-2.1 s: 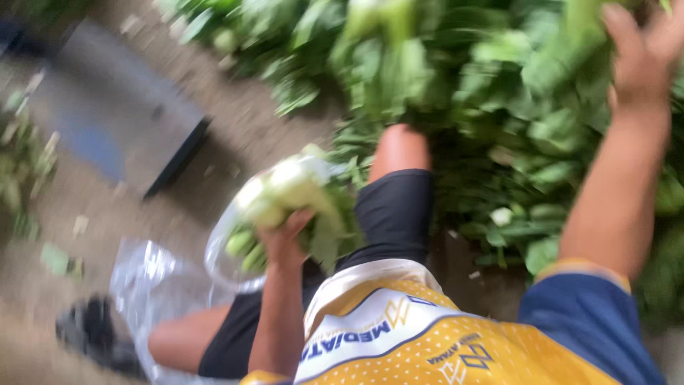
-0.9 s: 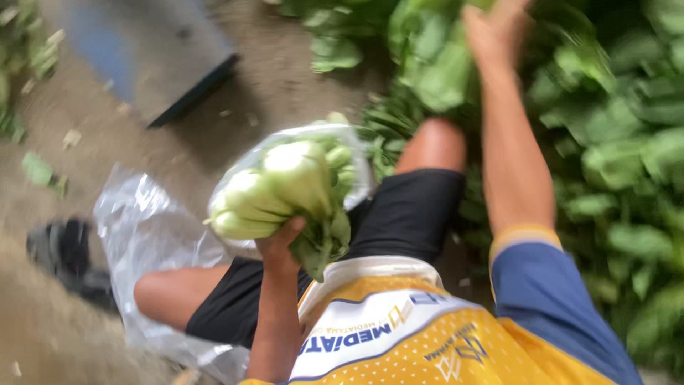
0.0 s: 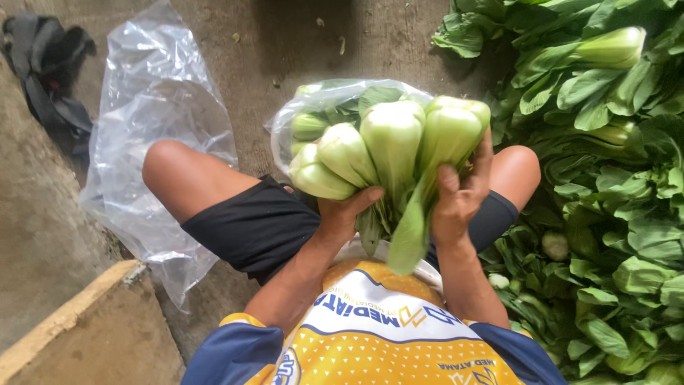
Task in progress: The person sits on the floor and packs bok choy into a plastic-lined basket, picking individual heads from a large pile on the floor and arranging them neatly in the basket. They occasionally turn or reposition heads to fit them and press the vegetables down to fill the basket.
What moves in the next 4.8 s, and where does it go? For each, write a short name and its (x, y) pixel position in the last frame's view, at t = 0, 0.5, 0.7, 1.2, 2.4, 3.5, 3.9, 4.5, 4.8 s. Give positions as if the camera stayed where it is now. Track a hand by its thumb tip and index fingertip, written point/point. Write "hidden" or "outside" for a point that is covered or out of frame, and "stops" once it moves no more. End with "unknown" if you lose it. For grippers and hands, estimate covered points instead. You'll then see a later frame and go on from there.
clear plastic bag packed with bok choy: (331, 112) (331, 112) (331, 112) (351, 124) (330, 112) (352, 137) (367, 144) (373, 138) (374, 141)
bunch of bok choy: (390, 158) (404, 150) (416, 130) (334, 136) (350, 122) (342, 140) (353, 146) (336, 126) (336, 126)
left hand: (377, 192)/(366, 167) (408, 209)/(378, 150) (319, 133)/(290, 101) (294, 96)/(295, 89) (306, 102)/(277, 77) (306, 202)/(296, 190) (351, 115)/(353, 93) (379, 164)/(370, 107) (355, 185)/(364, 120)
right hand: (447, 166)/(480, 123) (409, 196)/(438, 139) (432, 163)/(453, 99) (358, 167)/(351, 85) (317, 143)/(315, 106) (322, 207)/(316, 193) (422, 124)/(427, 117) (446, 133)/(454, 124) (449, 177)/(457, 177)

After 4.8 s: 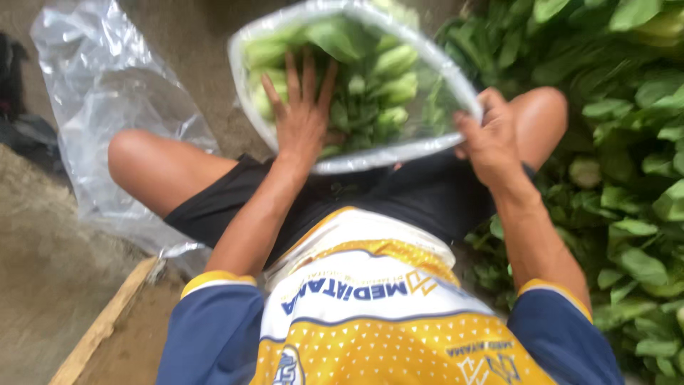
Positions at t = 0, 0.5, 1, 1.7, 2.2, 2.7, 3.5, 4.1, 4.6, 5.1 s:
clear plastic bag packed with bok choy: (353, 88) (348, 61) (345, 65) (326, 82) (343, 62) stops
bunch of bok choy: hidden hidden hidden hidden hidden hidden (541, 210) (396, 121) (492, 127) (409, 115)
left hand: (344, 143)/(335, 63) (359, 94)/outside (281, 72)/(247, 50) (246, 111)/(196, 65) (228, 99)/(171, 60) (408, 113)/(419, 58) (559, 207)/(564, 133) (432, 130)/(413, 87) (534, 159)/(532, 54) (425, 142)/(410, 69)
right hand: (450, 116)/(460, 114) outside (420, 4)/outside (477, 49)/(486, 28) unknown

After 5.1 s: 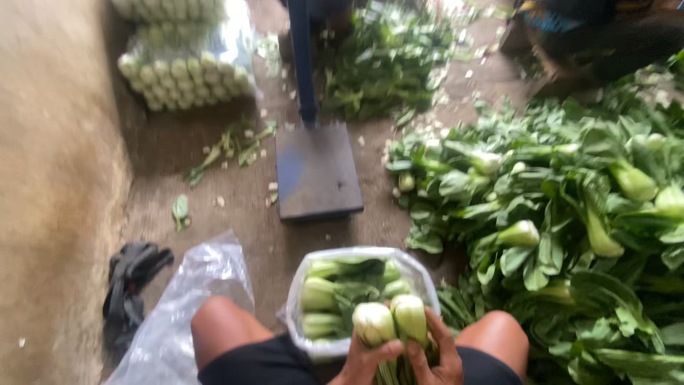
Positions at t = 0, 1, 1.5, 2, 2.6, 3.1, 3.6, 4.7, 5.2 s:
bunch of bok choy: (391, 332) (376, 341) (368, 331) (377, 334) (380, 337) (348, 356) hidden outside (362, 324)
left hand: (399, 343)/(390, 305) (386, 347)/(381, 314) (379, 339)/(374, 313) (395, 351)/(388, 323) (389, 354)/(377, 321) (358, 361)/(363, 338) (410, 364)/(410, 341) outside (389, 359)/(391, 345)
right hand: (416, 338)/(430, 308) (401, 350)/(416, 321) (369, 381)/(401, 320) (380, 383)/(414, 321) (375, 363)/(408, 324) outside unknown

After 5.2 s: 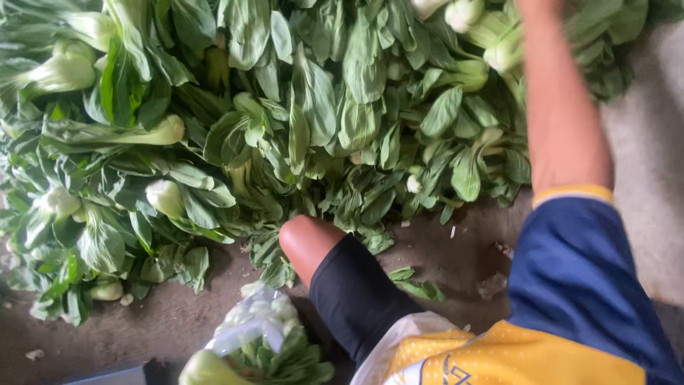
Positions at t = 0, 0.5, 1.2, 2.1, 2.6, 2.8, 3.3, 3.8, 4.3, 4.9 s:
clear plastic bag packed with bok choy: (256, 326) (256, 326) (256, 326) (255, 347) (247, 356) (252, 355) (250, 355) (260, 348) (251, 344) (239, 339)
bunch of bok choy: (235, 367) (243, 328) outside (240, 321) (253, 326) (251, 320) (238, 330) (249, 330) (241, 330) (243, 320)
left hand: (271, 329)/(263, 316) (278, 336)/(270, 322) outside (273, 321)/(240, 301) (236, 311)/(225, 312) (241, 308)/(229, 308) (291, 305)/(282, 298) (298, 299)/(290, 300) (240, 305)/(209, 314) (222, 303)/(212, 298)

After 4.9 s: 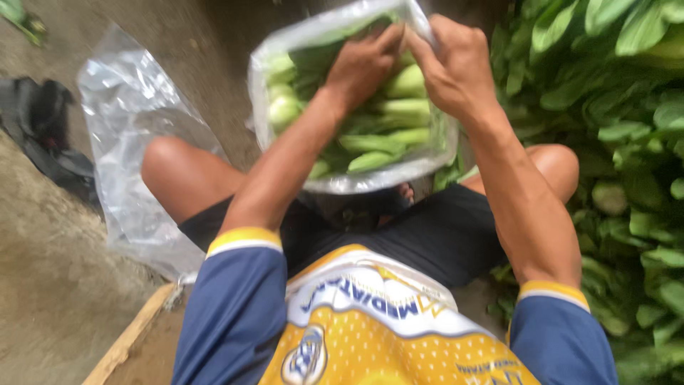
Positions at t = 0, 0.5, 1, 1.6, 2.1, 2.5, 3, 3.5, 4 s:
clear plastic bag packed with bok choy: (353, 98) (351, 109) (343, 92) (319, 94) (332, 128) stops
bunch of bok choy: (393, 112) (370, 113) stops
bunch of bok choy: hidden hidden hidden hidden hidden hidden (483, 219) (434, 159) (460, 207)
left hand: (392, 63)/(398, 48) (357, 131)/(336, 98) (228, 80)/(224, 84) (210, 55)/(185, 28) (215, 157)/(187, 139) (268, 175)/(244, 164) (504, 251)/(490, 193) (461, 187)/(455, 122) (459, 251)/(455, 160)
right hand: (416, 43)/(434, 56) (426, 90)/(444, 67) (462, 32)/(462, 50) (368, 141)/(355, 99) (489, 176)/(494, 165) unknown

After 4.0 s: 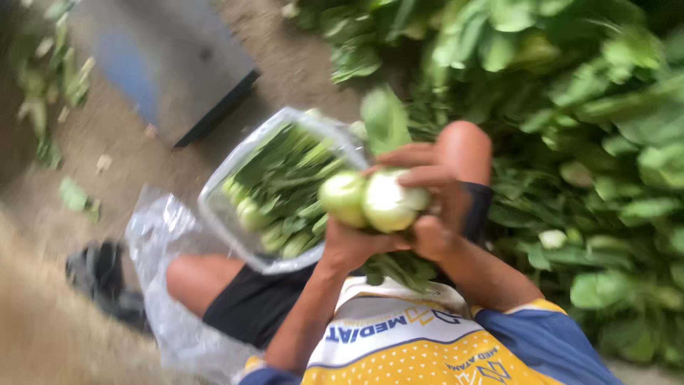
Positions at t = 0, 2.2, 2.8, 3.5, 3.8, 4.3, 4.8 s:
clear plastic bag packed with bok choy: (283, 190) (283, 190) (283, 190) (283, 190) (295, 180) (295, 162) (284, 173)
bunch of bok choy: (374, 203) (358, 214) (382, 207) (324, 193) (274, 155) (288, 183) (271, 195)
left hand: (404, 241)/(376, 173) (362, 230)/(367, 212) (388, 225)/(368, 202) (350, 257)/(316, 210) (258, 210)/(263, 205) (221, 169)/(228, 166) (218, 173)/(212, 162)
right hand: (425, 218)/(399, 183) outside (444, 215)/(477, 175) (335, 242)/(333, 149) (287, 191)/(264, 102) (282, 168)/(243, 150) (248, 208)/(226, 191)

